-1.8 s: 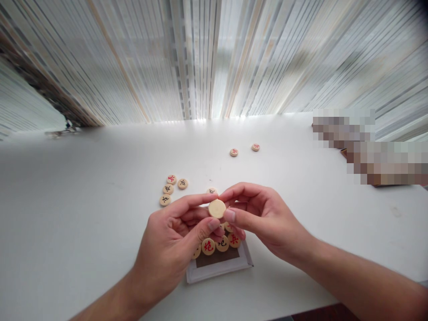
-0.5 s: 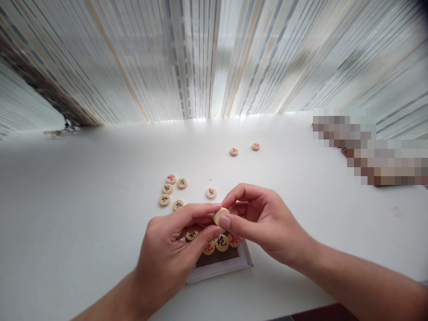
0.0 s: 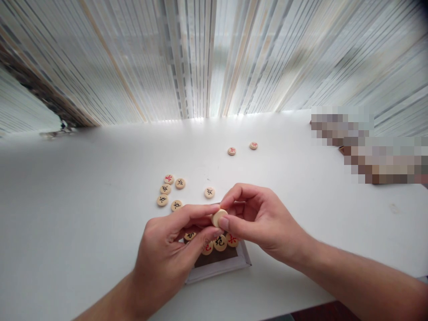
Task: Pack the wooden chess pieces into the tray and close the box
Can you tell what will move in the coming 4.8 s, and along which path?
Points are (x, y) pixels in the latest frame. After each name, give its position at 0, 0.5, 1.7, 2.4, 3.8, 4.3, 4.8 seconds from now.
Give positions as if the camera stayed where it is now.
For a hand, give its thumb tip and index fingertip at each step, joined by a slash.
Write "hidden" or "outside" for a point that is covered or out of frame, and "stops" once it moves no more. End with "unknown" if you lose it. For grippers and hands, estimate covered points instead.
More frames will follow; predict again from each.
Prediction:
round wooden chess piece with red character: (220, 218) (221, 222) (213, 208) (212, 217) (241, 243) (236, 240) (233, 242)
left hand: (217, 226)/(224, 211) (222, 229)/(230, 216) (213, 212)/(214, 204) (209, 211)/(230, 207) (195, 197)/(202, 192) stops
right hand: (211, 239)/(224, 215) (212, 229)/(226, 216) (214, 226)/(211, 202) (212, 226)/(205, 210) (247, 249)/(240, 248) (243, 248)/(236, 246) (239, 248)/(236, 250)

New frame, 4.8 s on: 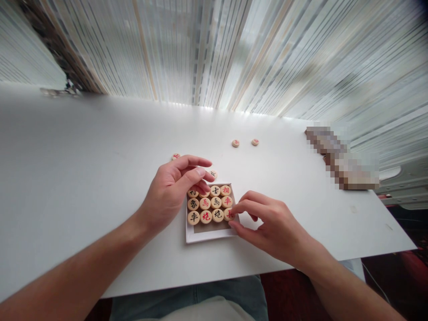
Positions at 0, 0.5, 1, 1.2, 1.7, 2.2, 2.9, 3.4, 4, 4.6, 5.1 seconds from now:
round wooden chess piece with black character: (213, 175) (213, 175) (213, 175) (213, 175) (213, 174) (220, 162) (210, 176) (211, 177) (214, 181) (212, 176) (218, 180)
left hand: (206, 169)/(212, 167) (177, 142)/(188, 147) (187, 144)/(187, 147) (185, 158)/(187, 155) (184, 159)/(187, 162) (189, 163)/(192, 163) (207, 182)/(211, 173) (208, 184)/(213, 173) (210, 189)/(220, 180) (210, 186)/(213, 171) (213, 191)/(222, 183)
right hand: (234, 220)/(231, 221) (232, 143)/(232, 148) (224, 156)/(225, 161) (221, 162)/(219, 163) (212, 178)/(210, 173) (213, 165)/(218, 164) (208, 186)/(211, 175) (210, 187)/(212, 177) (206, 195)/(212, 185) (212, 188)/(203, 178) (211, 196)/(217, 187)

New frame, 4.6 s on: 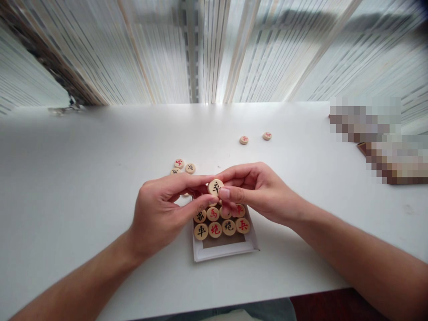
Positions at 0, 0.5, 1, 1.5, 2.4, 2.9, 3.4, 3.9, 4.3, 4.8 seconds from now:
round wooden chess piece with black character: (215, 188) (222, 193) (222, 193) (223, 197) (220, 195) (220, 195) (218, 188) stops
left hand: (216, 197)/(217, 179) (220, 203)/(229, 194) (217, 203)/(227, 191) (216, 205)/(229, 192) (213, 204)/(227, 187) (214, 205)/(226, 188) (211, 193)/(220, 182) (216, 196)/(217, 178) (215, 198)/(218, 180) (217, 198)/(218, 181)
right hand: (216, 203)/(206, 189) (215, 214)/(223, 199) (216, 212)/(224, 200) (219, 223)/(226, 199) (221, 211)/(215, 194) (222, 208)/(213, 192) (221, 211)/(214, 186) (220, 192)/(210, 178) (223, 192)/(214, 180) (224, 191)/(213, 180)

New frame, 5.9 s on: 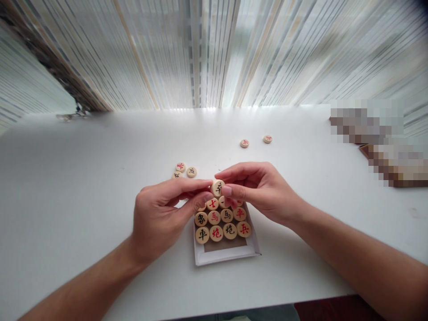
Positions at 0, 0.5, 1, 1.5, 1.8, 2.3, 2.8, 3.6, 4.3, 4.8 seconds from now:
left hand: (210, 195)/(214, 184) (215, 201)/(215, 182) (219, 206)/(218, 183) (216, 205)/(219, 182) (214, 201)/(219, 177) (211, 194)/(230, 182) (210, 190)/(226, 180) (219, 197)/(225, 181) (220, 204)/(231, 186) (218, 203)/(231, 188)
right hand: (219, 199)/(216, 180) (217, 200)/(213, 184) (221, 194)/(214, 182) (219, 205)/(215, 186) (220, 209)/(219, 185) (221, 207)/(221, 185) (215, 201)/(219, 193) (217, 216)/(220, 198) (213, 209)/(222, 203) (213, 214)/(224, 204)

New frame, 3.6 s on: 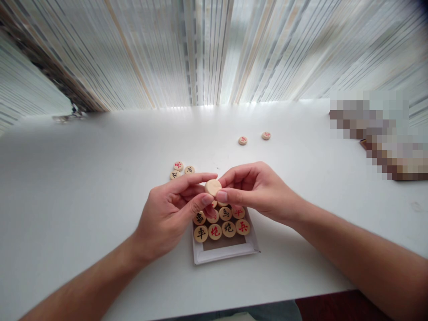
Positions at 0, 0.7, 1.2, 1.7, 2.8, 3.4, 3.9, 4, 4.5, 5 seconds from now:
round wooden chess piece with black character: (213, 187) (217, 194) (218, 195) (219, 197) (217, 193) (213, 188) (212, 188) (212, 187) (216, 193) (209, 255)
left hand: (216, 195)/(222, 179) (217, 202)/(228, 184) (215, 202)/(229, 186) (217, 202)/(226, 186) (214, 197)/(225, 182) (220, 203)/(211, 178) (213, 195)/(205, 183) (214, 197)/(206, 179) (214, 198)/(208, 184) (194, 175)/(196, 179)
right hand: (213, 215)/(217, 196) (210, 208)/(220, 201) (210, 213)/(221, 203) (213, 219)/(225, 204) (212, 218)/(221, 200) (212, 203)/(207, 187) (223, 191)/(207, 185) (222, 190)/(213, 186) (214, 200)/(213, 193) (210, 261)/(213, 255)

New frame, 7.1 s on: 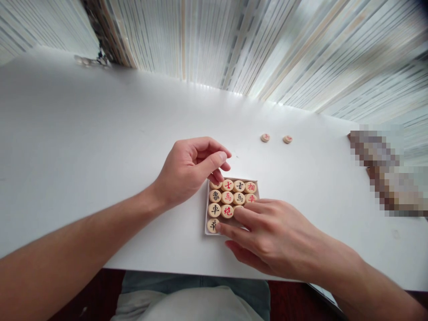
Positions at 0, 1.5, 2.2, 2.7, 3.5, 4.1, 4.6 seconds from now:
round wooden chess piece with black character: hidden (205, 169) (205, 169) (205, 169) (206, 169) (221, 163) (237, 181)
left hand: (228, 156)/(230, 160) (204, 146)/(206, 144) (207, 171)/(216, 167) (190, 156)/(198, 159) (207, 171)/(213, 171) (225, 167)/(222, 159) (247, 187)/(239, 177)
right hand: (229, 235)/(222, 230) (260, 154)/(255, 166) (258, 155)/(257, 169) (257, 155)/(257, 170) (255, 156)/(257, 171) (255, 159)/(252, 171) (242, 177)/(241, 190)

